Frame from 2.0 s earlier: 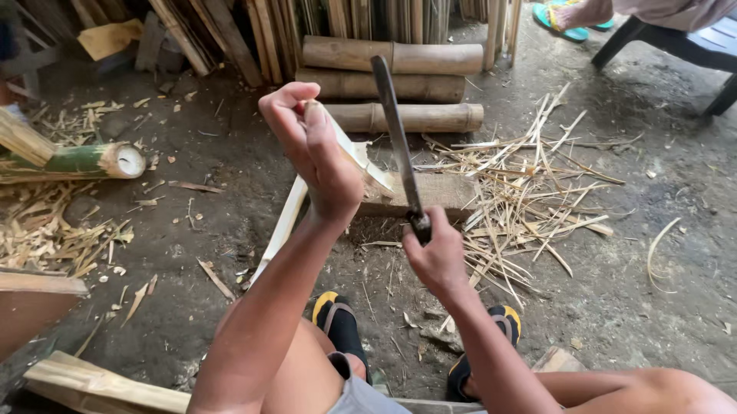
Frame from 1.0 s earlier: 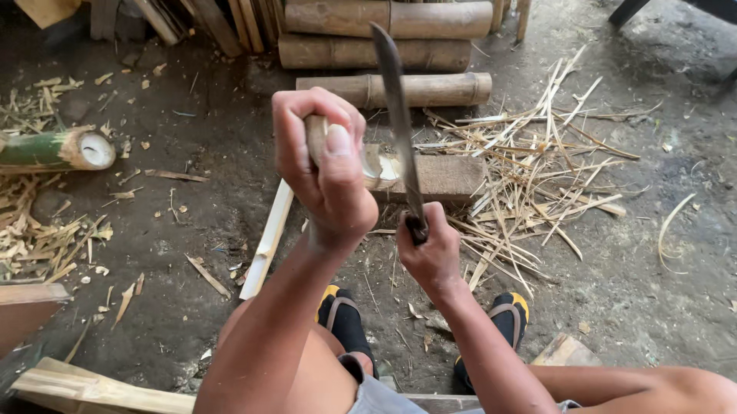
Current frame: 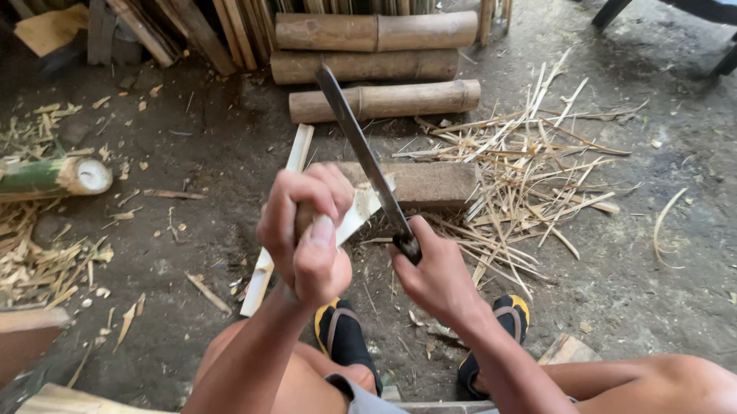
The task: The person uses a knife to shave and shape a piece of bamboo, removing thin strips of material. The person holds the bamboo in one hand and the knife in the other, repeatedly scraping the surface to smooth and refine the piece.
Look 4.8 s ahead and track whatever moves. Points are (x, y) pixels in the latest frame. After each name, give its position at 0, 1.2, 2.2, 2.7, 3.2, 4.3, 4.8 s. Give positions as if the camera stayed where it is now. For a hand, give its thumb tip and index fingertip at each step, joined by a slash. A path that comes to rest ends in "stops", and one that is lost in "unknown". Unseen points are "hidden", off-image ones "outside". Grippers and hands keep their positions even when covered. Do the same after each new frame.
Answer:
long knife with dark handle: (366, 159) (354, 143) (359, 148) (388, 166) (355, 181) (378, 176) (401, 188)
split bamboo piece: (349, 210) (315, 170) (306, 137) (321, 156) (328, 214) (284, 158) (282, 149)
left hand: (325, 227)/(327, 209) (279, 154)/(275, 155) (268, 134)/(259, 126) (287, 150)/(276, 144) (283, 214)/(274, 208) (224, 144)/(215, 142) (206, 129)/(226, 119)
right hand: (393, 250)/(406, 245) (381, 221)/(392, 211) (393, 217)/(402, 207) (403, 237)/(411, 228) (379, 266)/(393, 255) (397, 232)/(403, 224) (407, 241)/(417, 232)

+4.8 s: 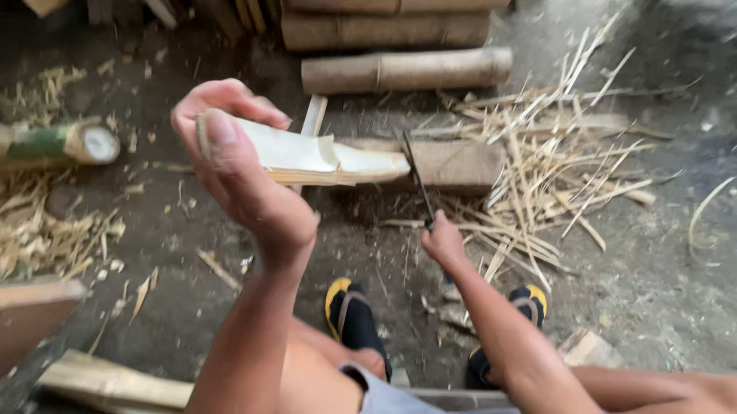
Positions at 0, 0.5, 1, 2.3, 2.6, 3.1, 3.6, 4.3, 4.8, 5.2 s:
long knife with dark handle: (417, 178) (395, 156) (418, 143) (379, 146) (400, 167) (381, 143) (412, 166) (424, 196) (409, 173) (406, 176)
split bamboo piece: (305, 159) (345, 196) (342, 222) (329, 207) (328, 203) (309, 186) (299, 172) (329, 199) (323, 183) (304, 178)
left hand: (220, 138)/(243, 122) (331, 190)/(363, 181) (338, 208)/(345, 202) (299, 183)/(328, 200) (314, 175)/(344, 198) (267, 154)/(313, 181) (225, 133)/(283, 171) (283, 174)/(306, 179) (278, 164)/(308, 183) (242, 149)/(272, 166)
right hand: (420, 234)/(431, 225) (431, 253)/(438, 242) (422, 255)/(436, 253) (416, 246)/(426, 238) (421, 249)/(427, 241) (410, 235)/(421, 233) (428, 235)/(434, 226) (436, 241)/(442, 219) (415, 255)/(419, 212) (423, 255)/(423, 217)

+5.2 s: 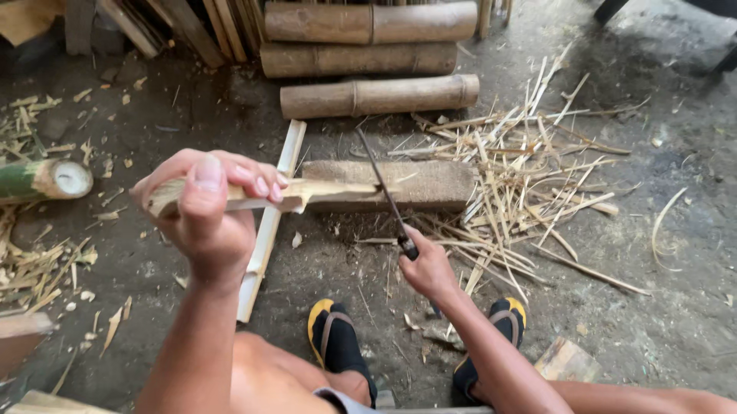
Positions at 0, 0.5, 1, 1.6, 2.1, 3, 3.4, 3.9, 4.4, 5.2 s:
long knife with dark handle: (383, 187) (384, 176) (359, 179) (396, 188) (408, 198) (412, 205) (415, 210) (383, 176) (385, 170) (367, 156)
split bamboo piece: (276, 193) (271, 181) (285, 209) (274, 199) (266, 196) (274, 199) (295, 193) (319, 190) (292, 168) (316, 221)
left hand: (212, 167)/(244, 183) (200, 161)/(235, 182) (245, 166)/(279, 194) (193, 170)/(238, 204) (159, 151)/(212, 182) (159, 142)/(205, 171) (250, 183)/(216, 134) (309, 198)/(270, 179) (276, 173)/(240, 158) (339, 230)/(288, 225)
right hand: (404, 264)/(403, 227) (410, 245)/(410, 211) (395, 260)/(393, 214) (406, 256)/(404, 221) (422, 242)/(421, 215) (416, 257)/(418, 231) (420, 264)/(422, 253) (397, 264)/(406, 254) (404, 246)/(411, 236) (405, 262)/(414, 251)

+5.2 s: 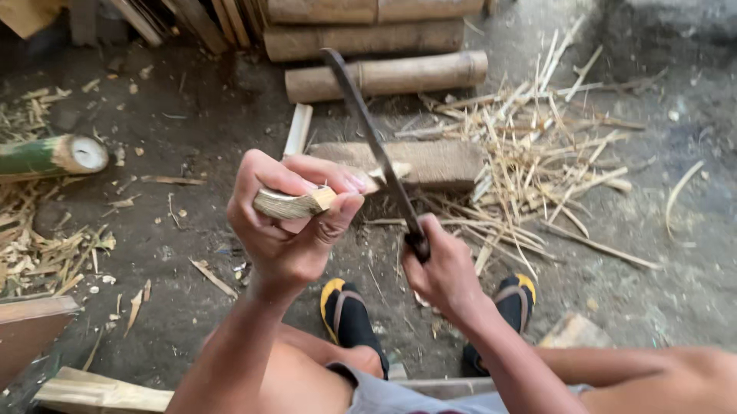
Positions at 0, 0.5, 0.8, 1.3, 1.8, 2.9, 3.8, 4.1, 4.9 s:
long knife with dark handle: (375, 147) (393, 162) (396, 147) (404, 165) (414, 172) (368, 161) (378, 163) (398, 161) (422, 192)
split bamboo piece: (328, 192) (334, 207) (337, 196) (333, 180) (318, 153) (317, 183) (307, 162) (304, 153) (302, 156)
left hand: (348, 200)/(303, 196) (369, 203)/(322, 200) (370, 201)/(325, 199) (361, 181)/(314, 175) (304, 141)/(279, 145) (307, 171)/(321, 185) (277, 146)/(296, 161) (270, 141)/(287, 153) (267, 157)/(278, 171)
right hand: (409, 249)/(418, 239) (416, 250)/(421, 245) (412, 237)/(420, 226) (418, 232)/(429, 224) (422, 225)/(433, 219) (399, 247)/(408, 243) (406, 222)/(415, 213) (418, 232)/(426, 224) (425, 235)/(433, 221)

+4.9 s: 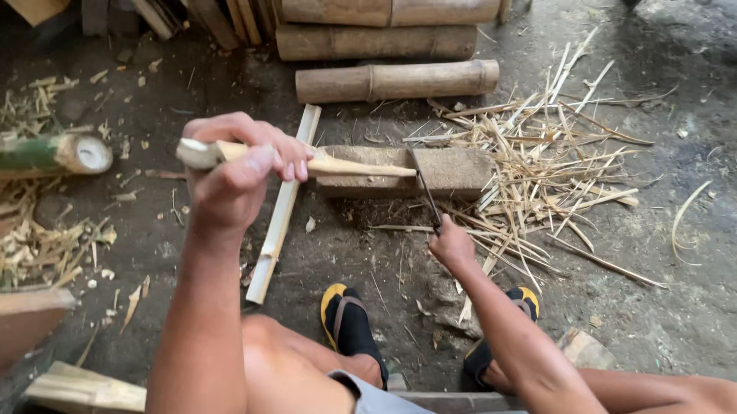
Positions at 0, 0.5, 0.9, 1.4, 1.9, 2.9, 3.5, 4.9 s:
long knife with dark handle: (426, 190) (424, 185) (406, 176) (421, 192) (417, 176) (420, 198) (419, 177) (408, 168)
split bamboo piece: (302, 162) (299, 172) (310, 178) (305, 179) (301, 146) (383, 256) (352, 210) (378, 185)
left hand: (264, 164)/(276, 178) (263, 199)/(270, 205) (282, 196)/(288, 199) (275, 179)/(290, 184) (263, 110)/(273, 126) (396, 200)/(410, 215) (394, 171)/(405, 181) (331, 144)/(330, 147)
right hand: (428, 234)/(436, 220) (428, 247)/(436, 234) (429, 241)/(436, 232) (432, 240)/(444, 227) (422, 233)/(428, 224) (424, 248)/(433, 238) (419, 228)/(429, 220) (422, 250)/(431, 245)

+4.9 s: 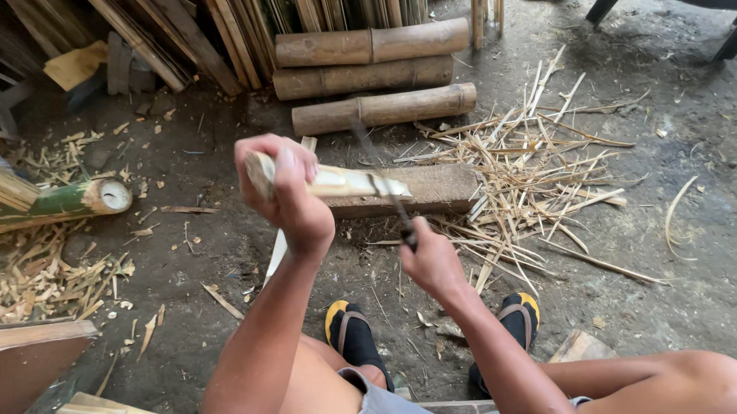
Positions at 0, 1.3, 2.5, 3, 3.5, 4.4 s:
long knife with dark handle: (383, 178) (372, 171) (381, 183) (383, 182) (387, 183) (353, 180)
split bamboo piece: (328, 182) (311, 175) (311, 176) (296, 179) (298, 176) (320, 197)
left hand: (284, 150)/(285, 154) (276, 175)/(270, 169) (274, 165)/(267, 166) (252, 164)/(246, 165) (256, 159)/(251, 164) (295, 174)/(311, 187)
right hand: (403, 253)/(412, 248) (394, 242)/(401, 235) (397, 250)/(404, 240) (401, 240)/(408, 230) (403, 239)/(411, 232) (394, 266)/(405, 262)

